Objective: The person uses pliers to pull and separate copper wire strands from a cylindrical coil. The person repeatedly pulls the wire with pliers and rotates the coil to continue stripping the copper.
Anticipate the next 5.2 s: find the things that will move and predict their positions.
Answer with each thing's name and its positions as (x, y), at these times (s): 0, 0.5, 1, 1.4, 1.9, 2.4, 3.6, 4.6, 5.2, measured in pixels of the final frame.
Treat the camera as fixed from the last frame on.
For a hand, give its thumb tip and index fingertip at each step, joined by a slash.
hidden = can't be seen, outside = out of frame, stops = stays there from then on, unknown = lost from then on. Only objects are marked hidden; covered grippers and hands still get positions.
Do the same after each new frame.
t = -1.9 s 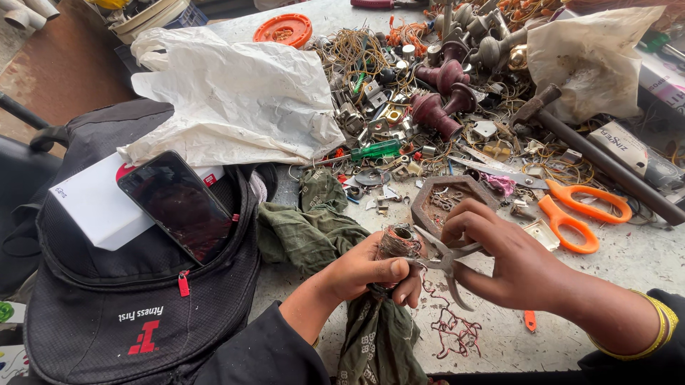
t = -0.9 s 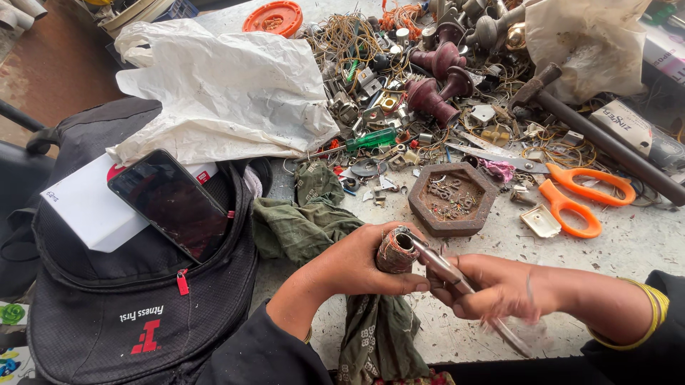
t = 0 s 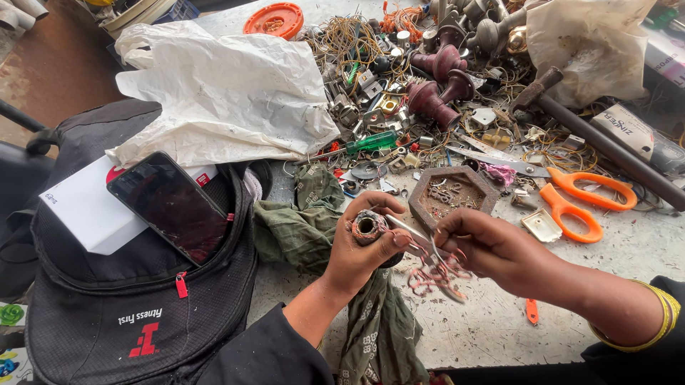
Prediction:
cylindrical copper coil: (372, 233) (365, 227) (365, 219) (383, 232) (383, 232) (359, 193) (398, 199) (356, 176) (367, 187)
metal long-nose pliers: (430, 250) (416, 232) (431, 218) (437, 226) (431, 218) (425, 182) (434, 177) (472, 158) (425, 213)
tangled copper wire strand: (437, 274) (397, 214) (440, 223) (484, 275) (469, 230) hidden hidden hidden (361, 234)
left hand: (406, 237)/(400, 210) (376, 216)/(373, 204) (396, 213)/(388, 196) (429, 239)/(417, 215) (410, 223)/(406, 204) (377, 214)/(331, 164) (394, 203)/(364, 164) (356, 183)/(360, 170) (383, 204)/(368, 171)
right hand: (449, 248)/(439, 242) (431, 291)/(441, 227) (438, 259)/(448, 205) (448, 245)/(435, 217) (432, 263)/(421, 194) (459, 223)/(445, 172) (438, 231)/(445, 190) (504, 200)/(461, 170) (456, 251)/(446, 228)

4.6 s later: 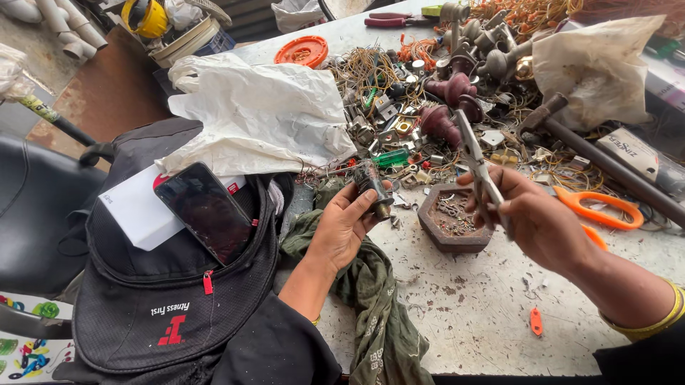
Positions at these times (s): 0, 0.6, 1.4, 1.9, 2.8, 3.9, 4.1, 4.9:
cylindrical copper coil: (371, 188) (381, 198) (381, 210) (385, 214) (389, 219) (379, 210) (380, 215) (388, 234)
metal long-nose pliers: (479, 173) (435, 223) (433, 227) (432, 224) (448, 228) (435, 253) (433, 264) (443, 278)
tangled copper wire strand: hidden (374, 242) (431, 296) (430, 277) (495, 203) (434, 123) (435, 126) (478, 140)
left hand: (371, 194)/(376, 183) (395, 214)/(382, 184) (400, 222)/(383, 191) (413, 229)/(393, 195) (414, 229)/(392, 203) (404, 223)/(385, 199) (405, 224)/(387, 201) (409, 244)/(386, 215)
right hand: (510, 212)/(469, 184) (464, 261)/(455, 237) (464, 271)/(454, 242) (455, 277)/(464, 246) (454, 251)/(448, 239) (444, 264)/(418, 255) (442, 272)/(421, 281) (458, 290)/(444, 313)

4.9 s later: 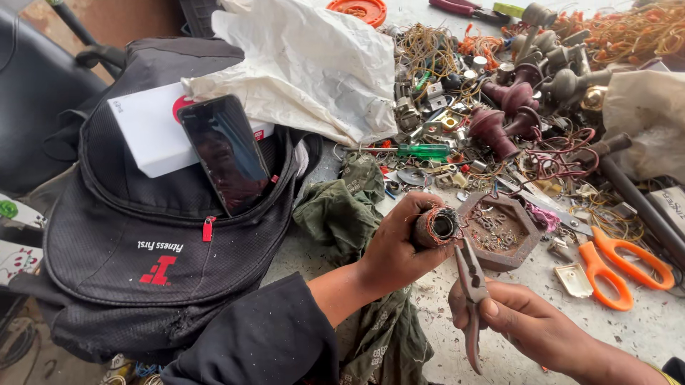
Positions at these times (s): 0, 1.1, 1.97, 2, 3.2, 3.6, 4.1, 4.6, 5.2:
cylindrical copper coil: (433, 228) (444, 247) (440, 212) (439, 212) (443, 220) (456, 233) (441, 222) (441, 221) (446, 226)
metal long-nose pliers: (473, 287) (496, 309) (488, 244) (487, 243) (476, 254) (477, 254) (464, 227) (490, 224) (495, 241)
tangled copper wire strand: (561, 156) (604, 186) (398, 294) (397, 292) (400, 293) (421, 310) (419, 297) (461, 301) (535, 237)
left hand: (452, 244)/(439, 209) (464, 276)/(460, 228) (449, 236)/(444, 186) (450, 235)/(444, 185) (459, 248)/(449, 211) (479, 263)/(470, 221) (473, 235)/(462, 213) (462, 239)/(436, 197) (462, 248)/(450, 206)
right hand: (491, 304)/(462, 321) (497, 357)/(457, 326) (503, 263)/(492, 230) (504, 259)/(493, 227) (491, 269)/(475, 254) (488, 265)/(481, 247) (466, 266)/(473, 214) (504, 242)/(497, 198) (497, 261)/(483, 267)

